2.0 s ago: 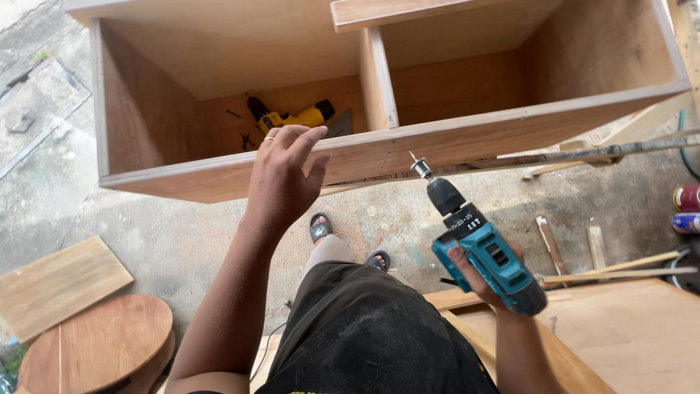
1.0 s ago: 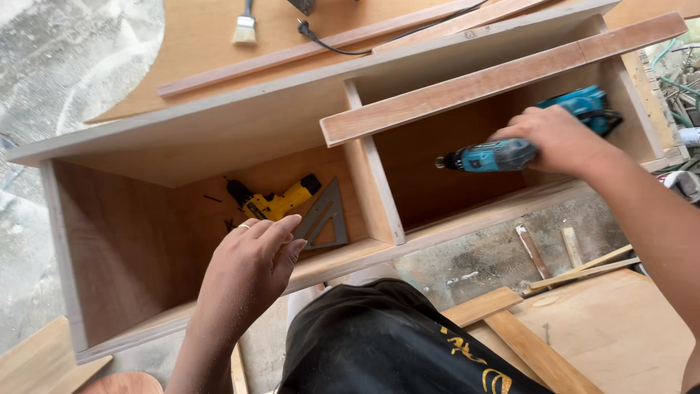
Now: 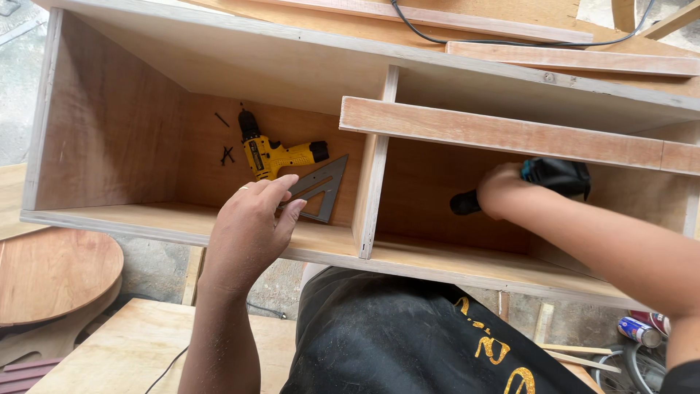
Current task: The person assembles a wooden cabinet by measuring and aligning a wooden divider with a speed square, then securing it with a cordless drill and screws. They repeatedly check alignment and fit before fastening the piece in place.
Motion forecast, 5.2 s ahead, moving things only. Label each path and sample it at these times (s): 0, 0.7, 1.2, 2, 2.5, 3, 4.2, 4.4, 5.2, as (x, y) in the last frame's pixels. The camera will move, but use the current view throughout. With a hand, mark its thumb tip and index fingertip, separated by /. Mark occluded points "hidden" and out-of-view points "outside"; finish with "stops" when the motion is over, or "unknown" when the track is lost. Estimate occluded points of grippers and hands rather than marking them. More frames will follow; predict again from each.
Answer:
teal cordless drill: (527, 186) (462, 205) (453, 202) (443, 187) stops
gray metal speed square: (320, 192) (320, 192) (320, 192) (320, 193) (317, 207) (321, 228) (342, 237) stops
left hand: (300, 204)/(296, 180) (298, 209)/(294, 184) (274, 192)/(270, 167) (298, 203)/(306, 191) (295, 216)/(300, 206) (285, 221)/(304, 226) (340, 225)/(335, 234) (340, 223)/(338, 231) (341, 221)/(341, 230)
right hand: (503, 199)/(500, 192) (454, 204)/(450, 198) (437, 207)/(441, 196) (415, 212)/(409, 187) (424, 233)/(422, 206) (428, 232)/(429, 205) (421, 224)/(422, 202) (419, 223)/(420, 202) (398, 225)/(389, 212)

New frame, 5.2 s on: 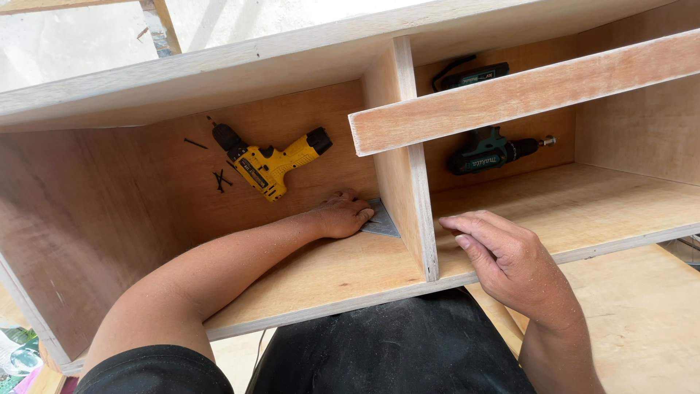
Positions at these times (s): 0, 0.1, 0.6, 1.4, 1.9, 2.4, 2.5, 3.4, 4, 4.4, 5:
gray metal speed square: (378, 220) (379, 220) (361, 222) (375, 232) (374, 237) (374, 234) (375, 232) (376, 235) stops
left hand: (373, 210)/(372, 213) (373, 210)/(372, 213) (350, 230)/(364, 214) (382, 216)/(378, 217) (385, 217)/(378, 227) (386, 217)/(386, 212) (388, 216)/(386, 212) (389, 217)/(386, 202) stops
right hand: (462, 237)/(445, 223) (461, 238)/(446, 222) (466, 238)/(450, 222) (462, 246)/(448, 229) (457, 256)/(442, 236) (454, 251)/(437, 236) (453, 254)/(438, 237) (455, 262)/(438, 251) (447, 290)/(435, 257) (444, 294)/(436, 256) (442, 294)/(438, 257)

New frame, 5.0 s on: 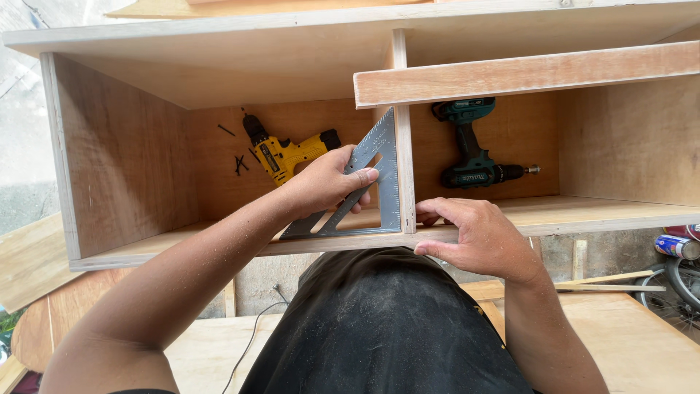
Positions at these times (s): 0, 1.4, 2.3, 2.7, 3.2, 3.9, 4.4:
gray metal speed square: (363, 192) (363, 190) (298, 182) (309, 184) (341, 180) (341, 180) hidden
long flat wooden strip: (552, 71) (552, 71) (552, 71) (551, 66) (588, 69) (593, 77) (596, 171)
left hand: (375, 173)/(372, 168) (376, 173)/(374, 172) (273, 196)/(271, 205) (307, 184)/(304, 172) (350, 141)/(347, 145) (372, 108)/(368, 83) (420, 198)/(424, 178)
right hand: (416, 245)/(415, 214) (418, 247)/(412, 214) (534, 123)/(540, 104) (565, 110)/(571, 54) (622, 100)/(642, 44) (663, 94)/(666, 46) (683, 192)/(678, 151)

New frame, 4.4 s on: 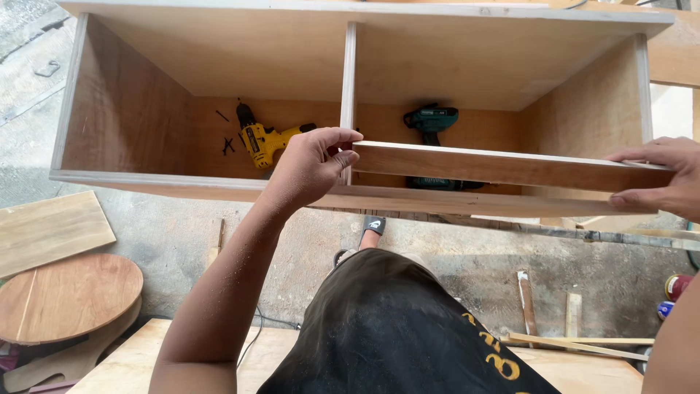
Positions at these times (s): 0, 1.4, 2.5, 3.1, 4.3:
long flat wooden strip: (530, 170) (569, 186) (570, 181) (597, 190) (576, 186)
left hand: (354, 156)/(360, 141) (348, 172)/(356, 155) (353, 167)/(353, 157) (349, 172)/(353, 163) (351, 185)/(355, 165)
right hand: (614, 199)/(608, 161) (682, 193)/(667, 176) (674, 185)/(652, 175) (675, 198)/(676, 178) (679, 202)/(681, 182)

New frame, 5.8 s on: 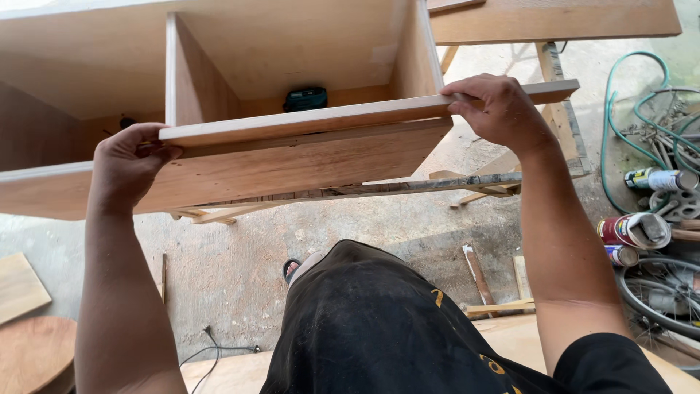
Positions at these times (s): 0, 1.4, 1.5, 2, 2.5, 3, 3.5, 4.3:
long flat wooden strip: (372, 115) (374, 120) (373, 119) (379, 118) (340, 123) (333, 123) stops
left hand: (178, 150)/(174, 133) (180, 155)/(173, 137) (179, 155)/(172, 136) (179, 154)/(170, 132) (161, 149)/(170, 128) (149, 154)/(147, 123) (144, 154)/(135, 125) (156, 225)/(162, 213)
right hand: (453, 106)/(443, 92) (454, 106)/(443, 94) (453, 105)/(442, 95) (439, 113)/(434, 94) (385, 120)/(384, 81) (273, 138)/(272, 98) (238, 145)/(240, 109) (160, 195)/(157, 190)

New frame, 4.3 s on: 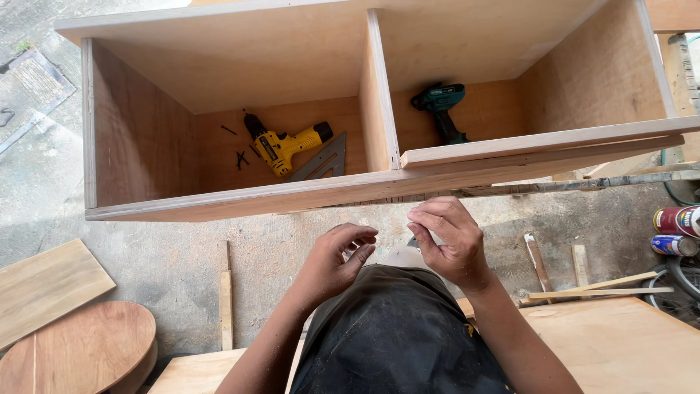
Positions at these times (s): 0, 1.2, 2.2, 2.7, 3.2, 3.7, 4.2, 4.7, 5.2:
left hand: (374, 247)/(378, 234) (407, 222)/(409, 208) (364, 172)/(363, 161) (368, 167)/(362, 152) (373, 195)/(371, 170) (361, 193)/(367, 174) (363, 194)/(366, 173) (370, 198)/(365, 169) (373, 199)/(368, 175)
right hand: (409, 223)/(407, 218) (422, 208)/(420, 210) (425, 190)/(422, 189) (393, 246)/(389, 248) (367, 287)/(363, 288) (375, 287)/(369, 286) (397, 278)/(391, 277) (411, 279)/(407, 280) (417, 288)/(412, 289)

